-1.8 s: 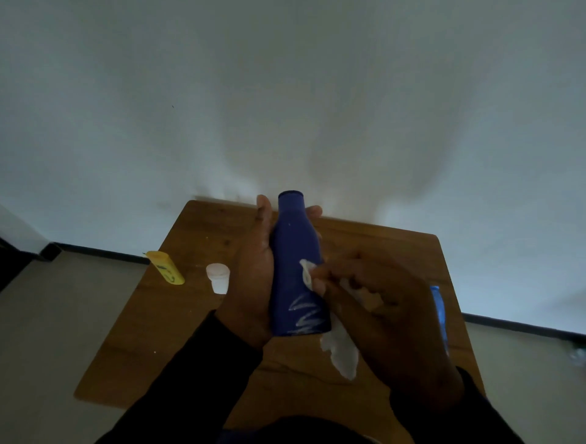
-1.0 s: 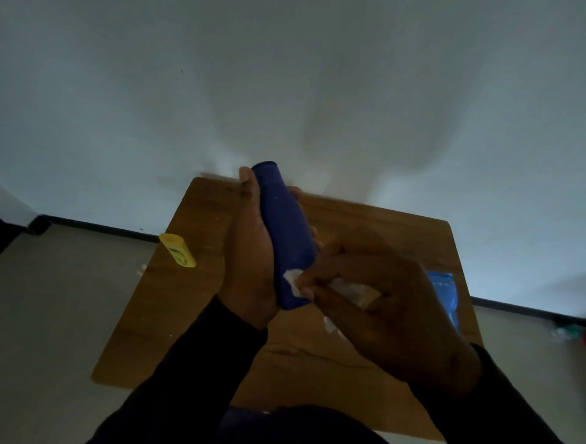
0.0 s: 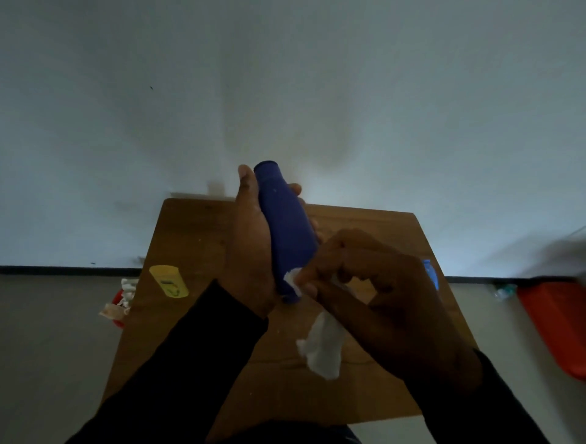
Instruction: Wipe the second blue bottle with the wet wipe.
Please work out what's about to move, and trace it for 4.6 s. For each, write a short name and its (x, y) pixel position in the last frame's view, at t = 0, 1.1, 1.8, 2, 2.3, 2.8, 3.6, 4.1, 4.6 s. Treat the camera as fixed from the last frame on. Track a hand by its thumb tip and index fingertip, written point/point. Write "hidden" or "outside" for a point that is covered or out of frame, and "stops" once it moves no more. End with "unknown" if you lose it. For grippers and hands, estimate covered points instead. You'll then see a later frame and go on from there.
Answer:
tall dark blue bottle: (287, 232) (272, 244) (272, 266) (277, 271) (285, 296) (276, 287) (303, 299) (305, 300) (298, 314)
white wet wipe: (326, 325) (297, 355) (300, 353) (336, 376) (319, 373) (369, 300) (346, 317) (342, 292) (331, 282)
left hand: (247, 175)/(303, 183) (222, 192)/(288, 205) (250, 204)/(284, 215) (253, 204)/(290, 213) (242, 207)/(320, 237) (291, 226)/(302, 243) (292, 227)/(344, 256) (277, 215)/(328, 242) (281, 219)/(329, 233)
right hand: (306, 282)/(301, 280) (267, 292)/(258, 300) (310, 282)/(306, 268) (327, 274)/(322, 249) (296, 264)/(285, 259) (415, 218)/(429, 187) (328, 241)/(320, 229) (327, 227)/(323, 222) (304, 264)/(300, 266)

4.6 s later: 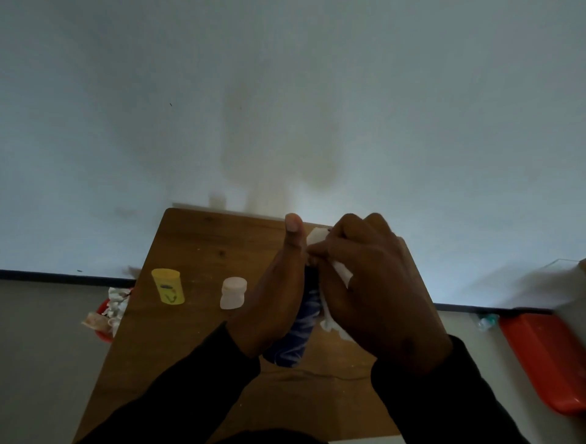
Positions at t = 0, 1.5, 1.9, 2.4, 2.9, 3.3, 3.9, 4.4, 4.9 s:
tall dark blue bottle: (308, 304) (294, 283) (296, 281) (291, 277) (293, 281) (293, 283) (286, 271) (283, 264) (281, 261)
white wet wipe: (339, 275) (338, 293) (339, 303) (333, 312) (329, 295) (328, 290) (325, 301) (308, 340) (326, 324)
left hand: (303, 215)/(334, 238) (261, 184)/(342, 251) (263, 188)/(341, 243) (251, 191)/(330, 222) (240, 192)/(326, 210) (241, 194)/(327, 211) (237, 190)/(320, 216) (232, 192)/(312, 213) (241, 192)/(312, 216)
right hand: (316, 258)/(312, 261) (323, 255)/(316, 242) (318, 259)/(311, 247) (322, 263)/(317, 250) (284, 280)/(283, 274) (286, 271)/(285, 267) (315, 258)/(313, 248) (292, 303)/(284, 287) (297, 266)/(294, 256)

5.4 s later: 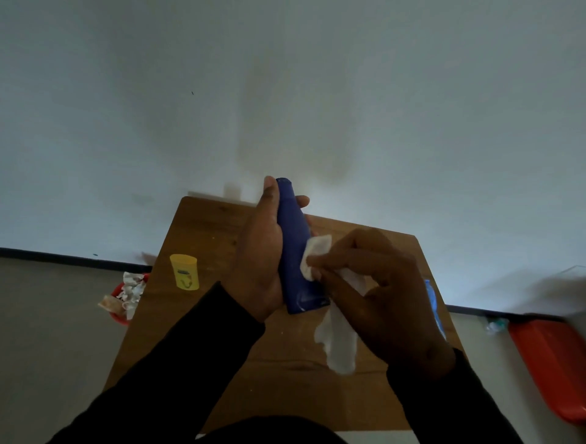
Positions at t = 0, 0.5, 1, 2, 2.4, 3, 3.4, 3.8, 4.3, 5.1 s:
tall dark blue bottle: (296, 247) (291, 239) (284, 241) (284, 242) (284, 245) (293, 249) (324, 278) (327, 255) (387, 278) (430, 284)
white wet wipe: (339, 311) (322, 308) (320, 328) (313, 302) (311, 310) (343, 317) (352, 285) (381, 294) (441, 291) (470, 307)
left hand: (272, 180)/(312, 203) (272, 180)/(304, 200) (261, 180)/(295, 198) (263, 216)/(281, 216) (258, 218)/(287, 222) (264, 186)/(298, 205) (295, 202)/(339, 231) (367, 261)/(349, 255) (428, 282)/(411, 267) (457, 294)/(456, 275)
right hand: (314, 270)/(312, 261) (292, 293)/(284, 286) (311, 264)/(309, 254) (325, 254)/(332, 249) (317, 263)/(323, 260) (330, 279)/(329, 271) (327, 237)/(327, 228) (382, 263)/(382, 261) (426, 261)/(427, 257) (440, 257)/(436, 251)

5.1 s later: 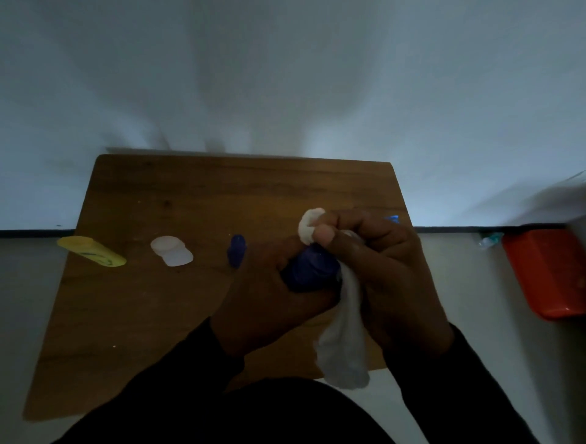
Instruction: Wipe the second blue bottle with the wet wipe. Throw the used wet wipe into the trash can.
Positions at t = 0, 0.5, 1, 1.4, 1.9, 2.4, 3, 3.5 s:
tall dark blue bottle: (309, 272) (291, 258) (330, 267) (317, 230) (304, 246) (300, 246) (302, 247) hidden
white wet wipe: (346, 311) (334, 276) (367, 285) (360, 294) (308, 297) (304, 299) (312, 295) (210, 280)
left hand: (343, 283)/(345, 256) (331, 267)/(339, 239) (358, 279)/(359, 255) (335, 224)/(316, 221) (309, 247)/(307, 230) (302, 249)/(300, 227) (313, 255)/(293, 218) (209, 289)/(189, 253)
right hand: (317, 235)/(310, 226) (322, 236)/(310, 230) (352, 240)/(344, 235) (358, 265)/(355, 261) (306, 275)/(316, 243) (297, 274)/(297, 253) (313, 275)/(321, 253) (212, 240)/(203, 237)

